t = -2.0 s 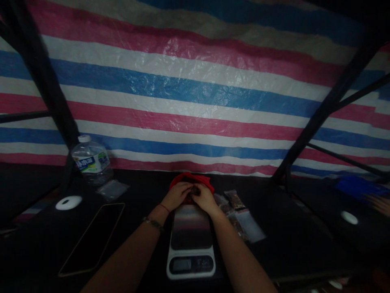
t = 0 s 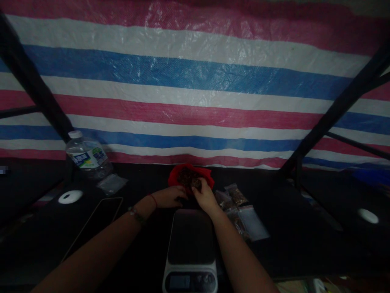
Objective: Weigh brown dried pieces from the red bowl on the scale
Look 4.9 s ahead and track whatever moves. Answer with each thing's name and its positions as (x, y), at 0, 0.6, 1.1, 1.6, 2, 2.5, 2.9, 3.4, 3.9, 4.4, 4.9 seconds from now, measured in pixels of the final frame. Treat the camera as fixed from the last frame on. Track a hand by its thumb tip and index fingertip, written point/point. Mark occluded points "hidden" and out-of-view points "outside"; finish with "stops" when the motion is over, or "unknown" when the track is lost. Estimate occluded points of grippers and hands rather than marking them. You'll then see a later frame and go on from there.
small clear cup: (196, 185) (198, 183) (200, 184) (198, 185) (187, 203) (186, 204) (186, 204) (186, 204) (186, 204) (186, 204) (190, 181)
white digital kitchen scale: (191, 251) (191, 251) (191, 251) (186, 238) (183, 225) stops
empty clear zip bag: hidden hidden hidden hidden hidden (251, 227) (250, 219) (237, 196) (171, 183) (165, 182) (162, 181)
portion of brown dried pieces: (196, 183) (198, 182) (200, 182) (197, 184) (187, 201) (186, 202) (186, 202) (186, 202) (186, 202) (186, 202) (188, 180)
left hand: (182, 205)/(190, 202) (184, 185)/(187, 186) unknown
right hand: (194, 188)/(196, 179) (196, 186)/(198, 177) (197, 188)/(198, 179) (195, 189)/(195, 179) (189, 211)/(184, 202) (237, 205)/(237, 202) (253, 218)/(253, 209) (248, 194)/(247, 187) (181, 176)/(180, 172) (187, 193)/(186, 183) (188, 188)/(188, 176)

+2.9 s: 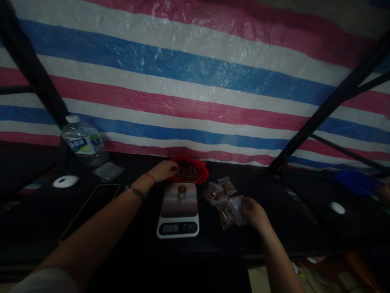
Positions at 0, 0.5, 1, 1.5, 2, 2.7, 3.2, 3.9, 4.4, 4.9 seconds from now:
small clear cup: (182, 192) (182, 192) (182, 192) (182, 192) (186, 172) (196, 174) (184, 187) (176, 198) stops
empty clear zip bag: (239, 208) (229, 184) (171, 169) (163, 170) (160, 170) stops
portion of brown dried pieces: (182, 190) (182, 190) (182, 190) (182, 190) (184, 171) hidden hidden hidden hidden hidden
left hand: (177, 172)/(180, 172) (186, 176)/(189, 165) (175, 176)/(177, 156) (173, 175)/(166, 156) (170, 173)/(162, 156) (170, 175)/(163, 158) (170, 174)/(162, 158) (169, 171)/(162, 157) (168, 171)/(159, 157) (168, 170)/(157, 157)
right hand: (242, 207)/(242, 200) (239, 183)/(238, 177) (179, 165)/(177, 161) (184, 181)/(182, 173) (184, 178)/(184, 167) (196, 177)/(198, 168) (183, 191)/(183, 178) (196, 235)/(192, 228) (194, 239)/(190, 228) (194, 238)/(192, 228)

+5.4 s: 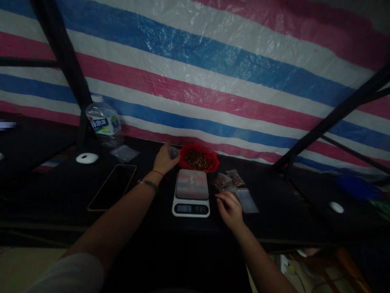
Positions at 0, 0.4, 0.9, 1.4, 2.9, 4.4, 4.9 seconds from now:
empty clear zip bag: (173, 152) (180, 155) (191, 147) (193, 165) (191, 165) (176, 157) (181, 169)
left hand: (181, 155)/(170, 141) (184, 160)/(181, 145) (184, 160)/(188, 153) (193, 168)/(190, 167) (191, 166)/(191, 166) (179, 161)/(180, 153) (185, 173)/(188, 166)
right hand: (220, 199)/(215, 196) (187, 153)/(183, 150) (199, 155)/(198, 158) (191, 165)/(192, 166) (194, 161)/(188, 159) (194, 163)/(190, 159) (198, 161)/(193, 159)

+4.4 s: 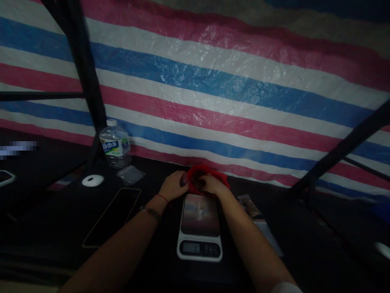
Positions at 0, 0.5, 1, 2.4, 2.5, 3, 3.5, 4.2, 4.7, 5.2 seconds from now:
small clear cup: (200, 209) (200, 209) (200, 209) (198, 180) (199, 180) (194, 179) (193, 178) (194, 180) (193, 180) (188, 173)
empty clear zip bag: (183, 180) (189, 196) (193, 199) (159, 193) stops
left hand: (186, 185)/(188, 176) (193, 201)/(196, 192) (200, 207)/(198, 199) (201, 185)/(205, 179) (202, 184)/(205, 179) (193, 180)/(198, 174) (196, 181)/(198, 174) (197, 185)/(200, 176) (197, 184)/(200, 178) (192, 175)/(193, 168)
right hand: (202, 186)/(197, 182) (206, 184)/(201, 182) (201, 189)/(199, 178) (204, 184)/(201, 184) (205, 183)/(201, 181) (203, 187)/(200, 181) (205, 184)/(200, 181) (201, 180)/(197, 168) (198, 177)/(196, 173) (203, 173)/(197, 172)

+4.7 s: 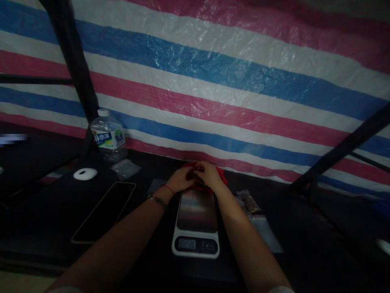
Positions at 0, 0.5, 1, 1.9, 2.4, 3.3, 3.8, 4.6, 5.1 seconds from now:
small clear cup: (190, 175) (185, 168) (176, 160) (177, 161) (178, 161) (189, 171) (190, 170) (192, 174) (190, 174)
left hand: (195, 179)/(198, 172) (190, 169)/(190, 163) (178, 161)/(178, 155) (180, 162)/(181, 156) (180, 162)/(180, 156) (192, 171)/(195, 165) (193, 172)/(195, 165) (195, 178)/(198, 169) (194, 176)/(195, 171)
right hand: (196, 172)/(194, 168) (201, 168)/(195, 166) (187, 183)/(183, 183) (187, 186)/(184, 187) (199, 174)/(195, 173) (195, 179)/(192, 179) (195, 181)/(192, 178) (200, 165)/(196, 163) (194, 170)/(190, 168)

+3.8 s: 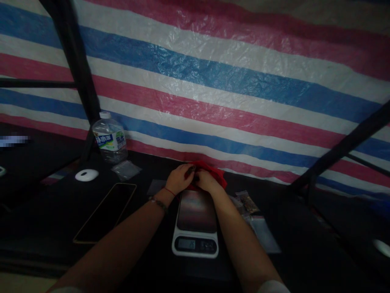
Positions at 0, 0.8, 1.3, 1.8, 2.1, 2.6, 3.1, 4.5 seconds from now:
right hand: (195, 182)/(192, 180) (199, 167)/(196, 164) (194, 171)/(190, 169) (196, 170)/(189, 169) (201, 169)/(191, 164) (199, 188)/(198, 186) (201, 186)/(199, 184) (198, 182)/(196, 182)

